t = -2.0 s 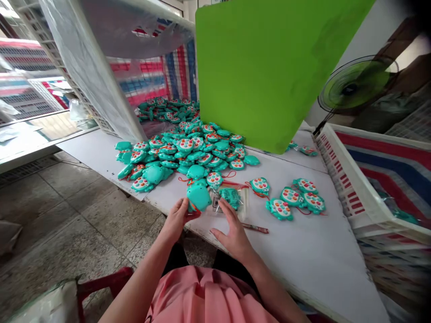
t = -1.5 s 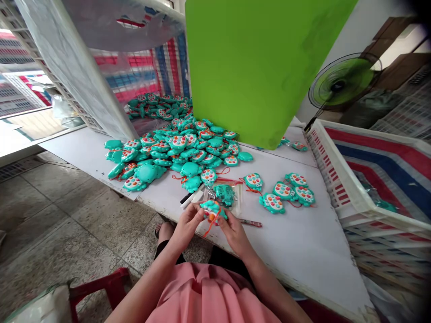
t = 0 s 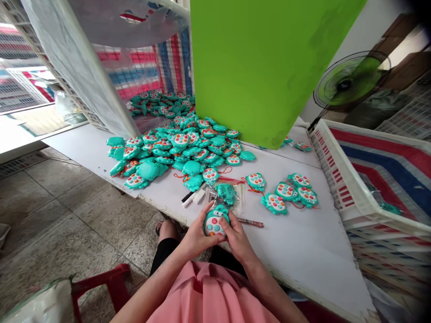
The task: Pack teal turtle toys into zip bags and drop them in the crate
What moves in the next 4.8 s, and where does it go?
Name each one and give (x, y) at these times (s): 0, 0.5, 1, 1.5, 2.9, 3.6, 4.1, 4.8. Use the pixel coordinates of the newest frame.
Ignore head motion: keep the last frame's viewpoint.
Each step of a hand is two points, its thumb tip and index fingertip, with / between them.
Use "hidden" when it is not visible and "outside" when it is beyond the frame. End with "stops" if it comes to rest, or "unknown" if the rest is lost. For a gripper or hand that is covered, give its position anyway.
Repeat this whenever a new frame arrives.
teal turtle toy: (216, 223) (216, 222) (215, 220) (216, 222) (219, 222) (269, 187) stops
teal turtle toy: (148, 170) (148, 170) (148, 170) (148, 170) (148, 170) (154, 167) (219, 221) (219, 223)
left hand: (224, 237)/(214, 203) (222, 238)/(213, 201) (217, 227)/(212, 202) (214, 221)/(213, 203) (213, 218)/(214, 200) (161, 172)/(145, 159) (219, 232)/(215, 202) (229, 239)/(208, 205)
right hand: (224, 217)/(218, 211) (234, 211)/(218, 207) (232, 214)/(218, 205) (224, 219)/(220, 206) (227, 214)/(224, 209) (238, 211)/(236, 208) (222, 226)/(223, 203) (232, 219)/(226, 210)

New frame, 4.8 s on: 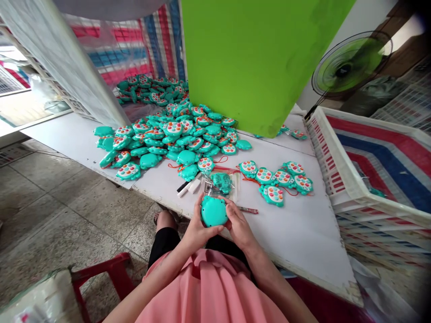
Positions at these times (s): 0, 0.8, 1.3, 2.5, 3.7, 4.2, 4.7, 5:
teal turtle toy: (214, 211) (211, 213) (233, 197) (285, 189) stops
teal turtle toy: (189, 172) (189, 172) (189, 172) (177, 169) (210, 206) (210, 206) (212, 208) (260, 175)
teal turtle toy: (187, 157) (187, 157) (187, 157) (187, 157) (187, 157) (187, 157) (187, 157) (182, 166)
left hand: (224, 226)/(203, 194) (215, 219)/(207, 194) (207, 208)/(203, 190) (175, 168)/(168, 164) (203, 198)/(207, 189) (215, 220)/(205, 186) (209, 199)/(211, 190) (194, 174)/(192, 168)
right hand: (227, 207)/(221, 198) (225, 209)/(218, 201) (244, 195)/(241, 192) (210, 195)/(214, 175) (218, 199)/(213, 192) (217, 201)/(212, 193) (218, 204)/(213, 194) (267, 180)/(263, 177)

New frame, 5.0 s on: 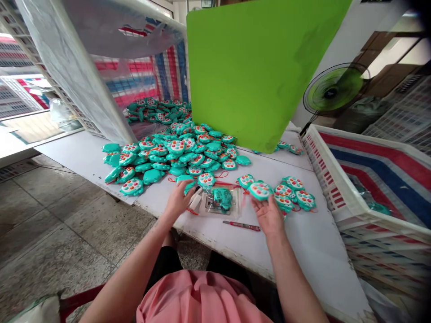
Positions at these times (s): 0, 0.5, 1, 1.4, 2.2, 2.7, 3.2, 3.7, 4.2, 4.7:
teal turtle toy: (260, 190) (267, 162) stops
teal turtle toy: (185, 182) (182, 181) (212, 216) (211, 216) (212, 225) (217, 227) (214, 228) (201, 227) (196, 226) (210, 226)
left hand: (196, 190)/(194, 183) (187, 185)/(177, 174) (216, 229)/(210, 199) (201, 213)/(205, 208) (209, 224)/(208, 206) (219, 232)/(214, 208) (215, 231)/(210, 209) (198, 228)/(195, 210) (199, 237)/(189, 210) (200, 226)/(195, 206)
right hand: (267, 196)/(263, 193) (233, 211)/(229, 209) (222, 214)/(215, 208) (218, 226)/(216, 212) (226, 219)/(219, 206) (224, 213)/(220, 220) (221, 213)/(217, 218) (213, 211)/(204, 212) (202, 219)/(197, 209) (209, 219)/(209, 211)

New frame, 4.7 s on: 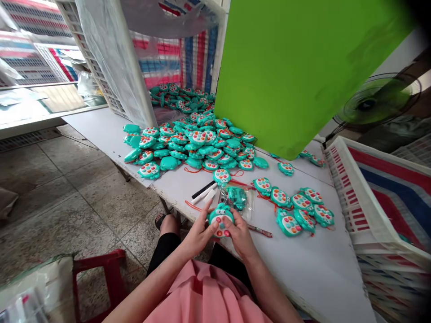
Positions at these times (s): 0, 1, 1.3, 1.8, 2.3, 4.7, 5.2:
teal turtle toy: (222, 222) (317, 231) stops
teal turtle toy: (222, 176) (222, 176) (222, 174) (229, 181) (232, 217) (322, 213) (322, 213)
left hand: (217, 220)/(212, 199) (217, 189)/(220, 185) (230, 182)/(230, 171) (235, 174)/(228, 165) (233, 215)/(233, 202) unknown
right hand: (226, 215)/(225, 207) (229, 203)/(234, 188) (228, 204)/(234, 187) (228, 203)/(242, 183) (244, 217)/(240, 207) unknown

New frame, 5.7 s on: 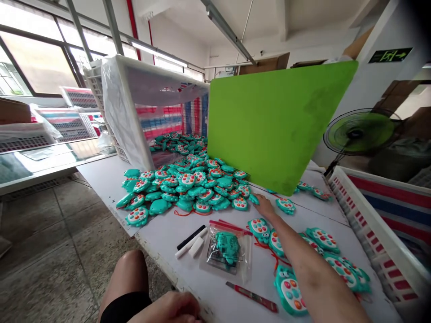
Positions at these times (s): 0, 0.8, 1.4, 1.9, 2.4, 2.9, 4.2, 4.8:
teal turtle toy: (255, 199) (220, 254) (220, 243) (283, 229) (275, 214) stops
teal turtle toy: hidden hidden hidden (180, 179) (219, 232) (214, 233) (280, 228) (280, 228)
teal turtle toy: hidden hidden hidden hidden hidden hidden (184, 185) (209, 221)
right hand: (256, 202)/(254, 194) (229, 249)/(224, 239) (234, 236)/(232, 233) (281, 239)/(279, 235) (232, 219)/(223, 217) (219, 229)/(219, 221) (253, 231)/(251, 227) (222, 226)/(220, 218)

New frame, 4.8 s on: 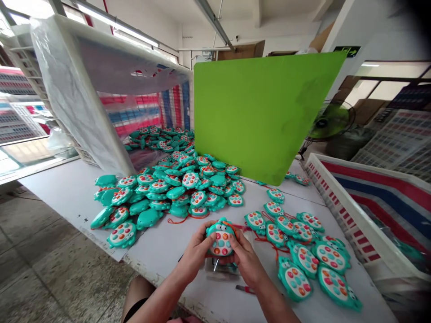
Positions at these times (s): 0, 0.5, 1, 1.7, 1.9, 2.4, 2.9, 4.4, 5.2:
teal turtle toy: (221, 239) (213, 252) (217, 250) (224, 245) (227, 246) (289, 219) stops
left hand: (217, 233)/(218, 224) (219, 251)/(217, 234) (217, 244)/(216, 228) (233, 260)/(215, 222) (226, 247)/(216, 223) (228, 251)/(226, 238) (223, 250)/(224, 247) (230, 250)/(225, 232) (228, 249)/(219, 222)
right hand: (230, 235)/(224, 225) (231, 247)/(226, 235) (238, 238)/(225, 233) (234, 241)/(226, 230) (231, 247)/(227, 230) (278, 215)/(281, 207) (233, 207)/(236, 196) (256, 206)/(257, 198) (231, 223)/(230, 221)

